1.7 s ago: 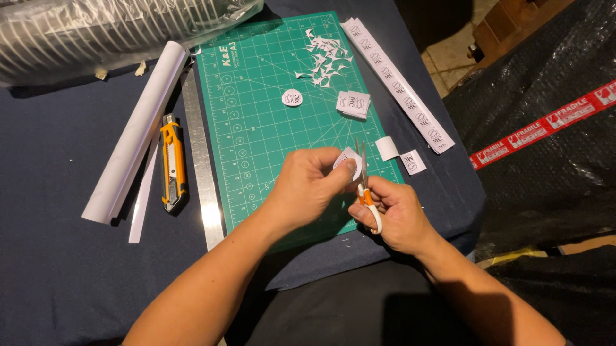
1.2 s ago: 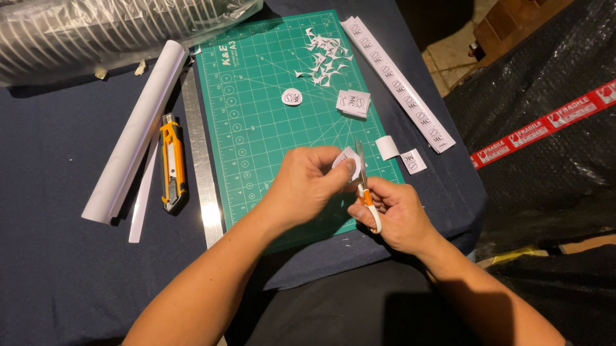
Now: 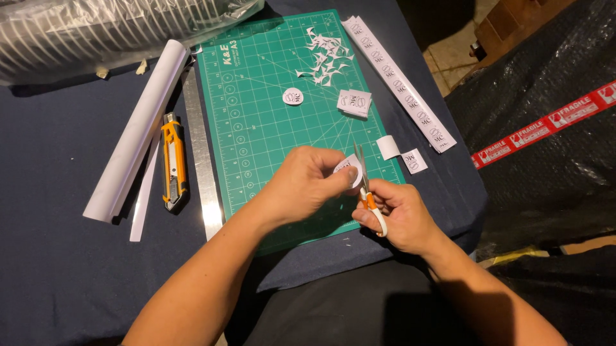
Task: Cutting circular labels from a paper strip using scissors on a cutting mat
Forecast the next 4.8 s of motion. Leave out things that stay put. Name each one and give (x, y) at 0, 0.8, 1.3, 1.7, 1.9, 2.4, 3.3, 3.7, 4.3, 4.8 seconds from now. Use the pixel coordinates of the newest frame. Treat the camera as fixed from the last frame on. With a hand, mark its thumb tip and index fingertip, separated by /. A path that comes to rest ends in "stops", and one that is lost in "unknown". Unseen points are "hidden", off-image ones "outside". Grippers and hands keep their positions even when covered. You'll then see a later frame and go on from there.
white paper MC label: (348, 172) (348, 161) (349, 163) (348, 162) (348, 162) (347, 164) (344, 167) (346, 172) (345, 172) (352, 156)
left hand: (354, 175)/(350, 192) (351, 162)/(348, 178) (353, 161)/(354, 175) (351, 160)/(354, 173) (353, 161)/(356, 172) (352, 162)/(354, 174) (350, 167)/(353, 180) (350, 172)/(351, 186) (351, 173)/(350, 186) (357, 157)/(357, 166)
right hand: (356, 212)/(353, 199) (353, 209)/(350, 192) (354, 207)/(353, 197) (353, 206)/(354, 197) (353, 206)/(353, 196) (351, 207)/(351, 194) (352, 213)/(349, 194) (353, 214)/(350, 198) (353, 214)/(351, 198) (349, 202)/(349, 186)

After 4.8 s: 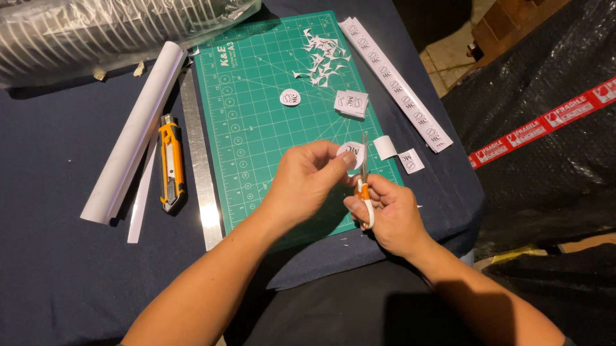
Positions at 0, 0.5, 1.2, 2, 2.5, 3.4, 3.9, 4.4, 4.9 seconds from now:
right hand: (348, 202)/(347, 186) (353, 204)/(354, 197) (354, 203)/(356, 199) (357, 204)/(358, 196) (356, 205)/(356, 196) (354, 207)/(352, 191) stops

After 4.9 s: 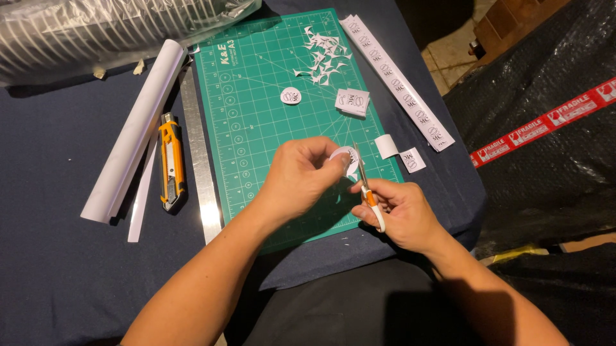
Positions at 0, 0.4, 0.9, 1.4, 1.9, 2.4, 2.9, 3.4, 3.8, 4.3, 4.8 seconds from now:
orange and white scissors: (368, 192) (368, 192) (370, 194) (370, 195) (369, 192) (369, 192) (370, 193) (392, 181) (390, 184) (380, 185) (382, 190)
white paper MC label: (344, 161) (343, 161) (347, 165) (349, 170) (350, 168) (349, 167) (348, 169) (308, 130) (296, 119) (281, 105) (281, 105)
white paper MC label: (352, 101) (352, 101) (352, 101) (352, 101) (352, 101) (352, 101) (352, 101) (352, 101) (352, 101) (342, 106) (359, 125)
left hand: (344, 159)/(346, 168) (344, 159)/(344, 168) (345, 163)/(347, 171) (355, 166)/(355, 173) (358, 166)/(358, 175) (356, 165)/(356, 173) (349, 168)/(350, 176) (309, 126)/(311, 118) (297, 94)/(290, 74) (344, 101)/(334, 101) (346, 131)/(361, 113)
right hand: (355, 211)/(353, 191) (354, 211)/(352, 192) (357, 209)/(353, 192) (358, 210)/(357, 201) (356, 207)/(353, 202) (356, 208)/(352, 196) (357, 210)/(352, 195) (374, 195)/(372, 175) (371, 195)/(368, 176) (362, 197)/(359, 179) (365, 200)/(361, 179)

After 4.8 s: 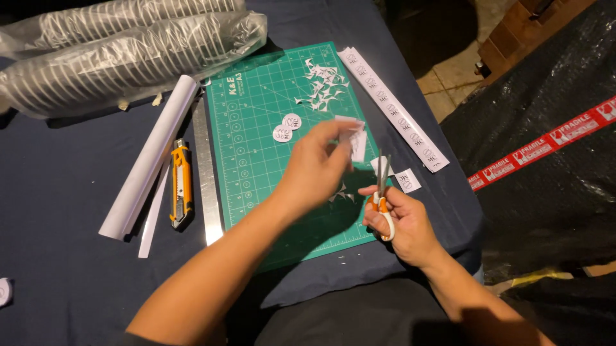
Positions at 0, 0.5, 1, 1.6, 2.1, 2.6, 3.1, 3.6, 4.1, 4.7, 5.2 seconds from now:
orange and white scissors: (381, 202) (366, 201) (373, 188) (368, 195) (367, 197) stops
white paper MC label: (355, 145) (348, 162) (355, 176) (350, 174) (349, 174) (350, 173) (352, 173) (351, 174) (349, 174) (345, 176) (347, 181)
left hand: (346, 146)/(360, 129) (349, 155)/(346, 162) (358, 169)/(358, 174) (353, 168)/(358, 173) (352, 169)/(358, 174) (356, 168)/(362, 173) (355, 169)/(362, 174) (354, 168)/(361, 172) (354, 168)/(362, 173) (355, 172)/(360, 178) (353, 177)/(357, 183)
right hand: (365, 212)/(361, 191) (353, 216)/(352, 200) (357, 200)/(357, 192) (352, 211)/(355, 206) (352, 210)/(356, 206) (351, 208)/(355, 205) (354, 209)/(358, 206) (354, 210)/(356, 205) (355, 211)/(355, 202) stops

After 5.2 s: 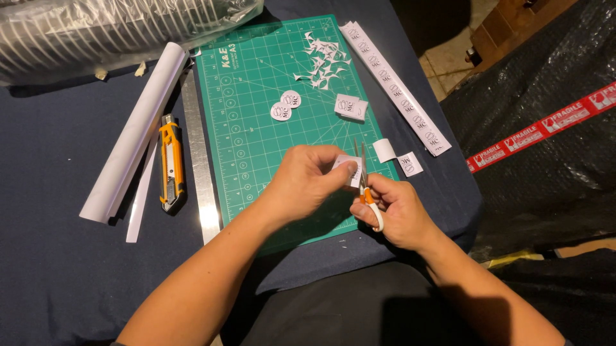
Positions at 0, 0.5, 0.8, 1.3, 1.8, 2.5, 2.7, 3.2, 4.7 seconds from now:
left hand: (350, 168)/(354, 175) (349, 170)/(353, 176) (350, 172)/(353, 179) (356, 159)/(356, 174) (353, 167)/(351, 179) (358, 166)/(355, 182) (357, 166)/(355, 180) (356, 168)/(354, 182) (353, 178)/(347, 192)

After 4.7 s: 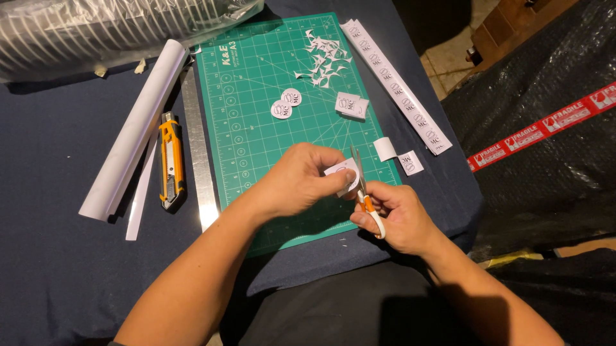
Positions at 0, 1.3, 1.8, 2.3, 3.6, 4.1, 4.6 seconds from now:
white paper MC label: (343, 177) (351, 164) stops
left hand: (354, 176)/(348, 190) (358, 164)/(354, 178) stops
right hand: (351, 214)/(351, 204) (354, 205)/(355, 195) (352, 207)/(354, 200) (354, 207)/(353, 192) (358, 203)/(359, 195) (353, 206)/(353, 191) (352, 207)/(351, 190)

